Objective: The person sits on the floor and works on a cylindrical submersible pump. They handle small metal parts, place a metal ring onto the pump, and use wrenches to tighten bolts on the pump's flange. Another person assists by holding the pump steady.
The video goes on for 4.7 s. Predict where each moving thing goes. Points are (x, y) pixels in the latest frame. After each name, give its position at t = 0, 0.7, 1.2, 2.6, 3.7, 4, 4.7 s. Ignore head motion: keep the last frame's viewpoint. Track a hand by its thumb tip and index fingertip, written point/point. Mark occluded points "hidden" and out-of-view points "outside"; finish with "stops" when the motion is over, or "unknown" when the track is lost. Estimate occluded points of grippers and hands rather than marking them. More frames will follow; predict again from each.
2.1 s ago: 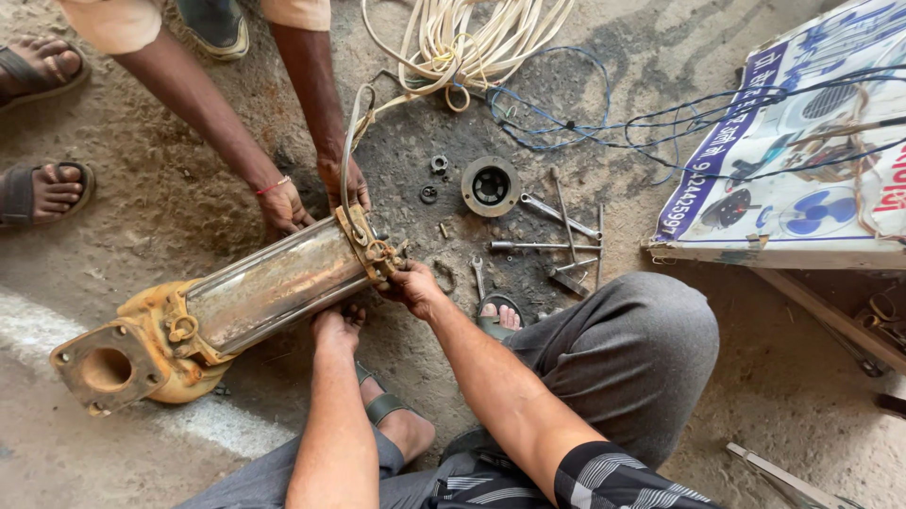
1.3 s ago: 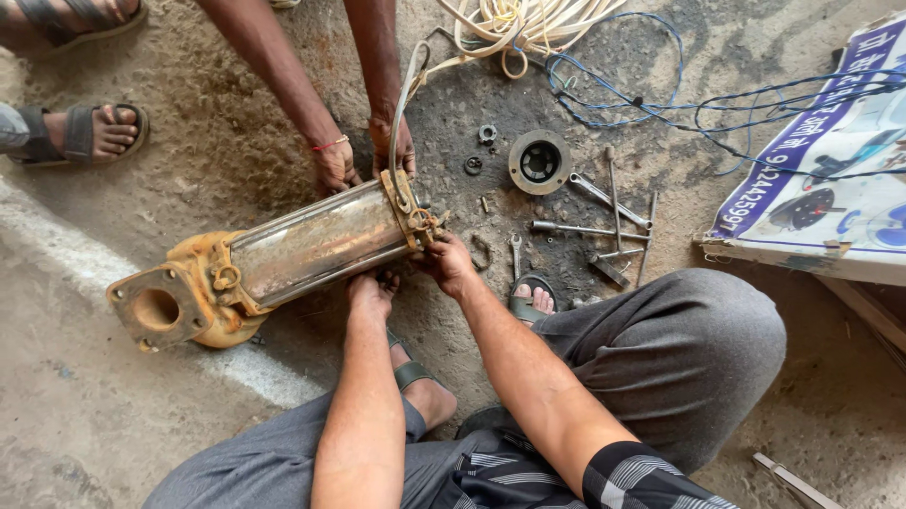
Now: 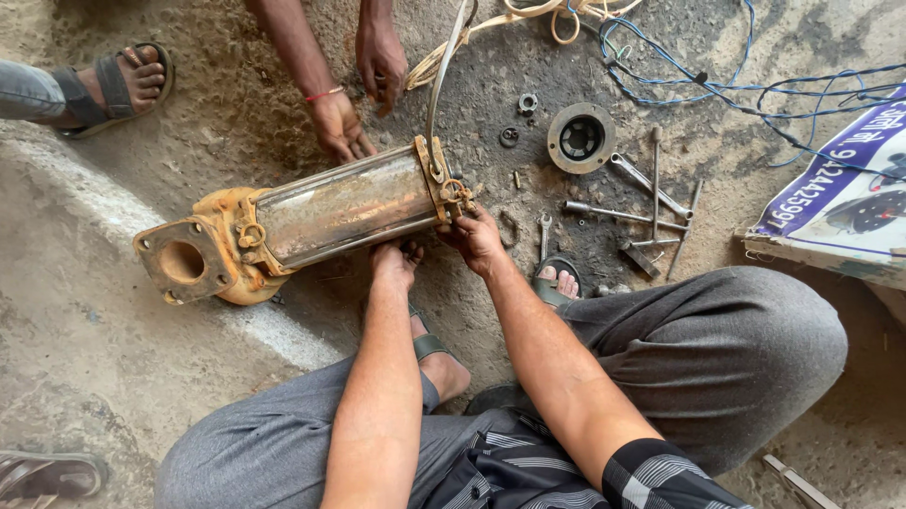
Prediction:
small open-end wrench: (545, 236) (545, 236) (545, 236) (514, 256) (226, 262) (237, 319) (252, 296)
long double-ended ring wrench: (650, 185) (650, 185) (650, 185) (650, 185) (648, 192) (649, 190) (595, 177)
left hand: (395, 223)/(399, 212) (397, 221)/(404, 214) (398, 220)/(402, 216) (539, 254)/(522, 221) (225, 277)/(212, 268) (241, 327)/(231, 325) (253, 301)/(248, 297)
right hand: (444, 198)/(444, 174) (439, 194)/(433, 175) (437, 190)/(432, 172) (518, 219)/(529, 212) (625, 187)/(634, 175) (616, 200)/(632, 168) (592, 173)/(581, 167)

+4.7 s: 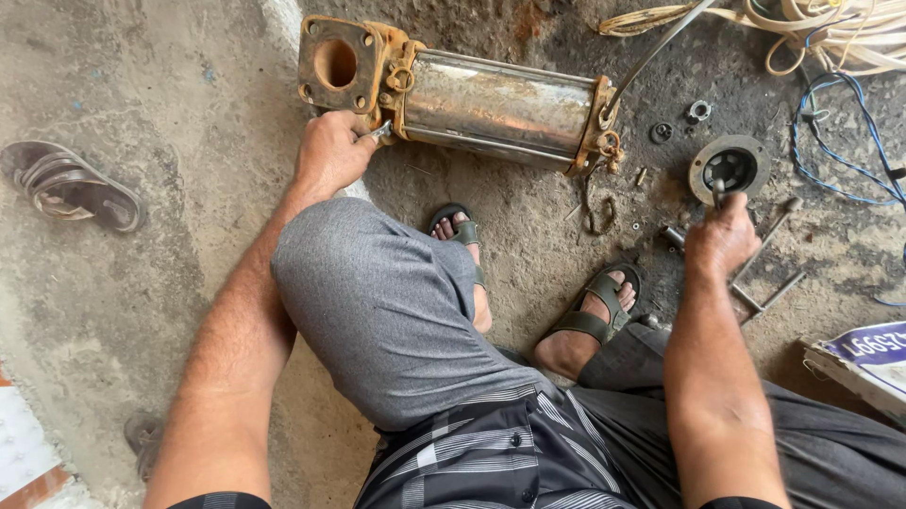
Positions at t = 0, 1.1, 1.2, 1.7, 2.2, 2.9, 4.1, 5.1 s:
small open-end wrench: (375, 134) (370, 151) (355, 146) (331, 161) (372, 145) (373, 163) (489, 204) (522, 205)
long double-ended ring wrench: (719, 212) (543, 242) (548, 241) (577, 242) (569, 244) (563, 240) outside (671, 385)
steel open-end wrench: (725, 372) (725, 372) (725, 372) (725, 372) (725, 372) (725, 372) (725, 372) (681, 368)
left hand: (372, 140)/(367, 134) (366, 161)/(362, 163) (355, 155)/(348, 153) (319, 149)/(320, 146) (372, 155)/(367, 143) (381, 161)/(377, 155) (470, 196)/(471, 201) (414, 212)/(425, 190)
right hand: (723, 206)/(717, 195) (530, 231)/(536, 249) (536, 231)/(535, 242) (570, 209)/(574, 213) (554, 215)/(557, 217) (557, 213)/(554, 221) (900, 344)/outside (654, 369)/(669, 392)

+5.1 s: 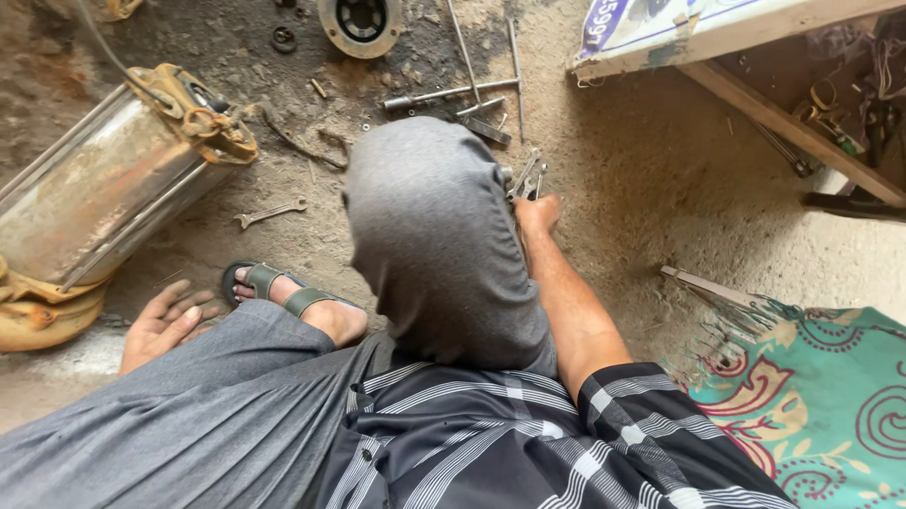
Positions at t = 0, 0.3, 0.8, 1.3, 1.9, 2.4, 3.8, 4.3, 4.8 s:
long double-ended ring wrench: (537, 191) (462, 173) outside (29, 214) (292, 231) (316, 215) (321, 186) (309, 184) (300, 177)
steel open-end wrench: (522, 177) (443, 170) outside (42, 259) (84, 293) stops
left hand: (191, 313)/(186, 284) (178, 311)/(172, 277) (5, 298)/outside (61, 281)/(42, 243) (75, 315)/(99, 313) (82, 318)/(79, 318) (79, 308)/(60, 289) (79, 311)/(58, 292) (77, 314)/(54, 295)
right hand: (515, 195)/(541, 197) (497, 138)/(506, 130) outside (4, 272)/(38, 257) (274, 239)/(292, 236) (283, 217)/(291, 215) (287, 160)/(285, 169) (303, 178)/(271, 159) (292, 171)/(271, 150)

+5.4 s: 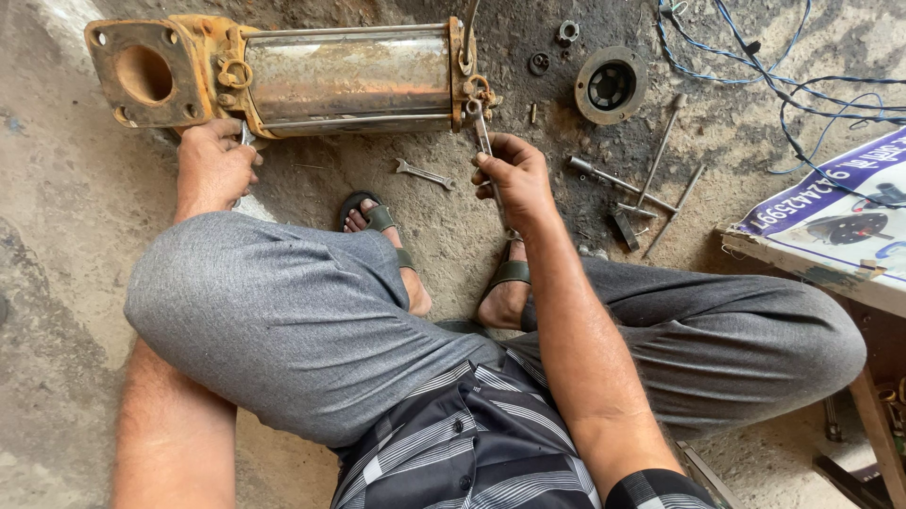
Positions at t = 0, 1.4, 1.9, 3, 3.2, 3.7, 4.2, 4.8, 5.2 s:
long double-ended ring wrench: (491, 170) (517, 160) (561, 93) (480, 152) (480, 155) (509, 167) (483, 162) (486, 177) (475, 177)
right hand: (479, 159)/(479, 144) (508, 148)/(505, 137) (528, 144)/(538, 163) (472, 134)/(480, 130) (474, 145)/(480, 146) (502, 144)/(496, 145) (474, 152)/(484, 148) (479, 174)/(494, 153) (475, 164)/(485, 161)

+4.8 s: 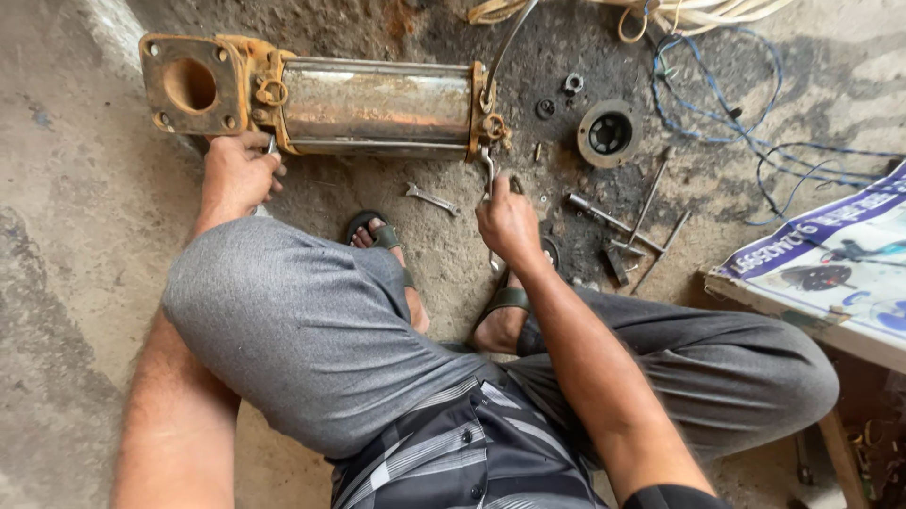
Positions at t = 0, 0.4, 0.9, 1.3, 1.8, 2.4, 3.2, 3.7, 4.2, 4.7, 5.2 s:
long double-ended ring wrench: (491, 206) (481, 206) (495, 208) (487, 193) (489, 206) (498, 189) (488, 197) (493, 200) (495, 192) (484, 209) (492, 196)
right hand: (485, 203)/(500, 185) (483, 193)/(492, 191) (490, 198)/(501, 189) (480, 191)/(485, 185) (483, 201)/(498, 191) (485, 179)/(476, 189) (482, 206)/(491, 190) (491, 210)/(496, 201) (486, 194)/(485, 202) (480, 218)/(490, 193) (484, 201)/(484, 202)

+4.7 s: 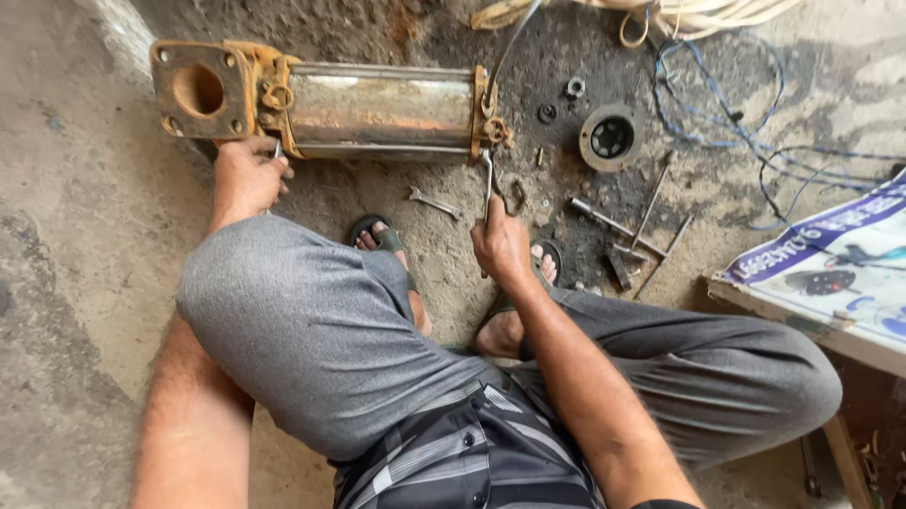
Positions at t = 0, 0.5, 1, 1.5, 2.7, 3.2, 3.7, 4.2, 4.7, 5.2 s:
long double-ended ring wrench: (487, 212) (495, 200) (500, 221) (481, 212) (566, 150) (560, 65) (539, 51) (533, 13) (563, 33) (501, 1)
steel open-end wrench: (278, 154) (279, 155) (267, 162) (190, 29) hidden (250, 43) (259, 52) stops
left hand: (281, 159)/(275, 144) (283, 159)/(276, 141) (272, 177)/(261, 165) (194, 21)/outside (261, 41)/outside (255, 36)/outside (251, 33)/outside (239, 18)/outside (227, 32)/outside (226, 34)/(235, 10)
right hand: (483, 221)/(494, 196) (487, 205)/(488, 205) (511, 217)/(486, 218) (464, 219)/(468, 198) (564, 128)/(557, 129) (552, 60)/(548, 60) (521, 43)/(519, 48) (519, 27)/(534, 33) (547, 42)/(550, 46) (494, 10)/(512, 18)

